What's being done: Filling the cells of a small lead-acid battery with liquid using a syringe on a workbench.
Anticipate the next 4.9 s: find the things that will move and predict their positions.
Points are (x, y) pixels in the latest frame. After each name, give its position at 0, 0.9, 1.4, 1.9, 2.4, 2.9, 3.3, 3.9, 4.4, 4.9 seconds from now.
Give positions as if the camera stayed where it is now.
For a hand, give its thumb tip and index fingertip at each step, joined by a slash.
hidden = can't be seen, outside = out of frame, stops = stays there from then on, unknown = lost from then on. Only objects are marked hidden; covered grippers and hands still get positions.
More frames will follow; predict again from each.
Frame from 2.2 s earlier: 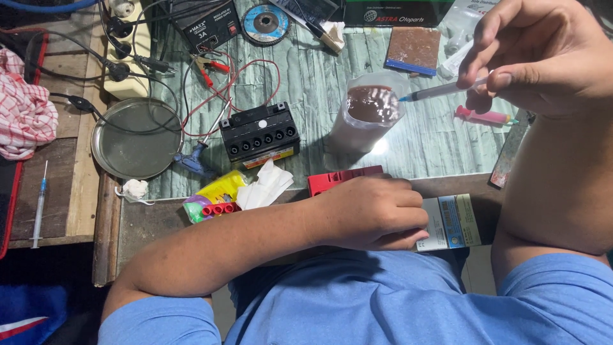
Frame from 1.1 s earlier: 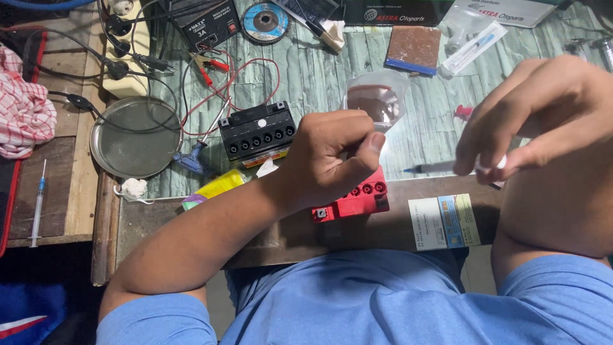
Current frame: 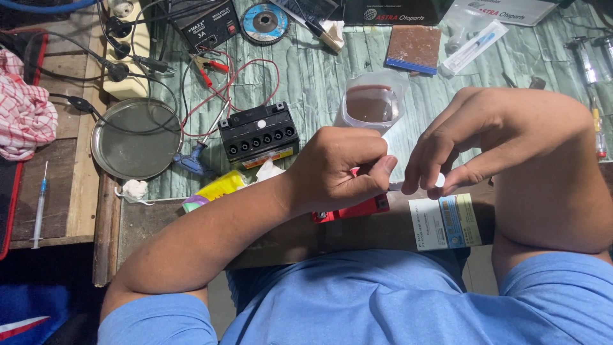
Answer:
clear syringe with blue needle hub: (412, 184) (384, 178) (381, 178) (380, 179) (378, 176) (380, 173) (382, 171) (384, 170) (386, 169) (392, 172)
left hand: (392, 158)/(360, 175) (378, 165)/(379, 162) (371, 183)/(375, 177) (379, 175)/(375, 174) (382, 175)/(383, 174) (384, 175)/(381, 172) (388, 174)/(382, 171) (387, 176)/(385, 168) (388, 174)/(388, 168) (385, 181)/(385, 166)
right hand: (450, 192)/(430, 189) (410, 191)/(384, 182) (405, 187)/(372, 178) (400, 182)/(377, 168) (399, 176)/(376, 163) (402, 166)/(386, 161) (405, 164)/(407, 160) (406, 166)/(396, 152) (408, 161)/(389, 144) (411, 172)/(387, 160)

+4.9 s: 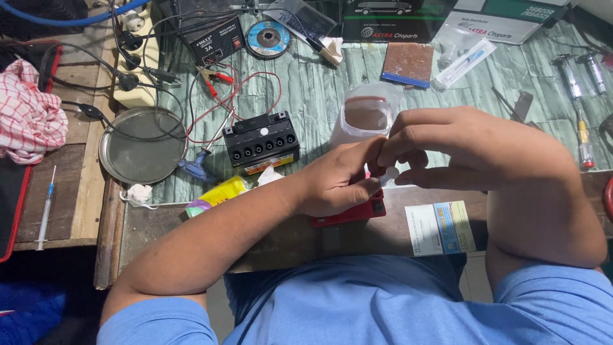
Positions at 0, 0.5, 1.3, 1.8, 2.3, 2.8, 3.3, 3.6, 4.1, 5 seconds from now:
clear syringe with blue needle hub: (387, 176) (386, 189) (493, 80) (441, 55) (429, 57) (424, 64) (420, 66) (418, 67) (445, 80) (383, 179)
left hand: (381, 184)/(381, 171) (376, 206)/(375, 188) (376, 189)/(346, 183) (377, 198)/(349, 193) (377, 201)/(346, 193) (377, 200)/(348, 194) (375, 197)/(346, 191) (368, 194)/(345, 189) (353, 166)/(338, 179) (356, 159)/(339, 174)
right hand: (405, 176)/(382, 165) (395, 204)/(368, 189) (507, 81)/(537, 20) (451, 57)/(482, 7) (437, 50)/(452, 10) (435, 50)/(440, 17) (430, 44)/(432, 21) (429, 44)/(427, 27) (467, 61)/(472, 42) (396, 182)/(377, 175)

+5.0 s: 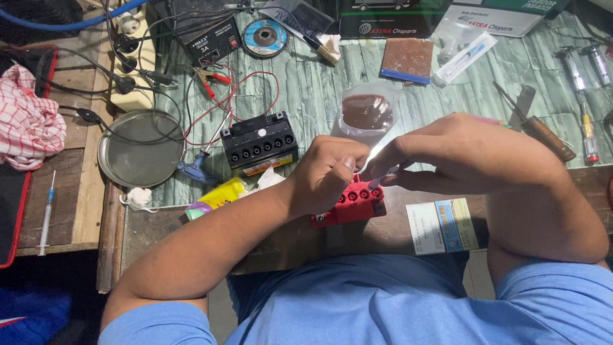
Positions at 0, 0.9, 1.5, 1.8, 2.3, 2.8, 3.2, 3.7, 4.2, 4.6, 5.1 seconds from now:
clear syringe with blue needle hub: (382, 179) (378, 187) (372, 192) (374, 184) (374, 180) (374, 179) (377, 178) (379, 177) (382, 174) (383, 176) (378, 184)
left hand: (354, 159)/(338, 175) (367, 183)/(361, 174) (377, 207)/(378, 189) (390, 192)/(371, 196) (394, 188)/(405, 184) (394, 190)/(405, 185) (394, 192)/(396, 187) (393, 192)/(396, 186) (393, 191)/(389, 187) (394, 190)/(382, 186) (397, 207)/(387, 196)
right hand: (396, 182)/(376, 175) (389, 199)/(378, 182) (390, 188)/(376, 181) (394, 186)/(375, 176) (395, 182)/(399, 172) (399, 181)/(393, 172) (405, 178)/(388, 169) (405, 179)/(379, 167) (417, 169)/(388, 160) (404, 183)/(378, 165) (394, 189)/(388, 180)

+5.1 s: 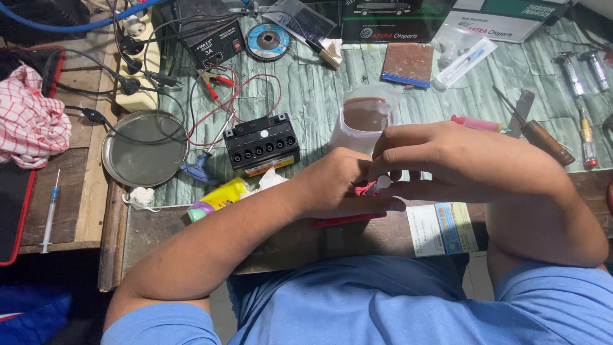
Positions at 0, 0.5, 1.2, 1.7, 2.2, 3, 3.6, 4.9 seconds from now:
clear syringe with blue needle hub: (377, 185) (394, 162) (472, 37) (462, 49) (452, 56) (444, 64) (440, 69) (446, 64)
left hand: (396, 207)/(387, 197) (394, 192)/(368, 174) (394, 195)/(357, 194) stops
right hand: (393, 190)/(388, 181) (405, 161)/(389, 159) (528, 2)/outside (551, 5)/(469, 24) (505, 7)/(463, 36) (483, 16)/(453, 37) (469, 23)/(445, 44) (482, 19)/(455, 24)

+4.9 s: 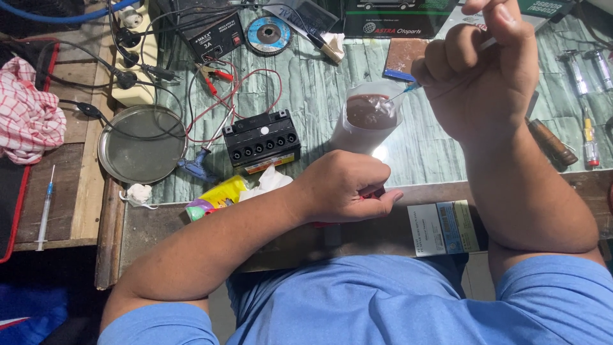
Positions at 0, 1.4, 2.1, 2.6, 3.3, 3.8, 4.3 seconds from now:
clear syringe with blue needle hub: (455, 61) (454, 59) (494, 60) (453, 108) (414, 169) (392, 203) (382, 206)
left hand: (398, 196)/(363, 194) (397, 195)/(363, 192) (392, 186)/(379, 176) (386, 170)/(388, 153) (361, 160)/(370, 169) (364, 159)/(368, 175) (361, 159)/(379, 161)
right hand: (495, 15)/(467, 19) (500, 30)/(469, 26) (561, 11)/(553, 38) (497, 67)/(475, 83) (409, 187)/(428, 194) (413, 207)/(410, 213) (395, 217)/(370, 216)

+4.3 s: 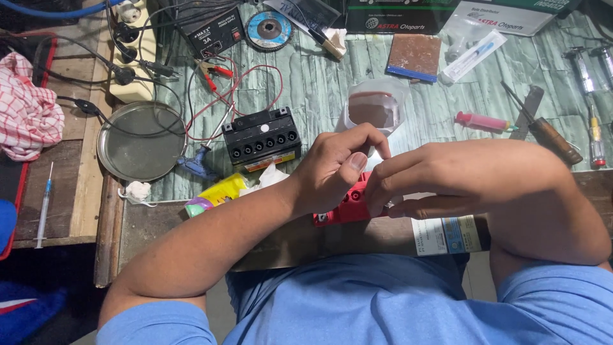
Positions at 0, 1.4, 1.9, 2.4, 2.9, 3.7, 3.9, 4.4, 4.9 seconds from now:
clear syringe with blue needle hub: (383, 208) (380, 183) (379, 180) (377, 181) (375, 181) (376, 182) (377, 184) (380, 181) (383, 179)
left hand: (363, 159)/(381, 162) (381, 180)/(394, 185) (381, 180)/(395, 183) (376, 180)/(395, 181) (380, 182)/(386, 187) (380, 181)/(374, 185) (385, 181)/(376, 185) (385, 178)/(372, 184) (381, 181)/(370, 182)
right hand: (397, 219)/(372, 218) (410, 182)/(381, 179) (404, 182)/(386, 173) (408, 175)/(379, 169) (400, 181)/(388, 173) (403, 172)/(394, 169) (403, 173)/(416, 178) (411, 170)/(405, 168) (416, 171)/(388, 156)

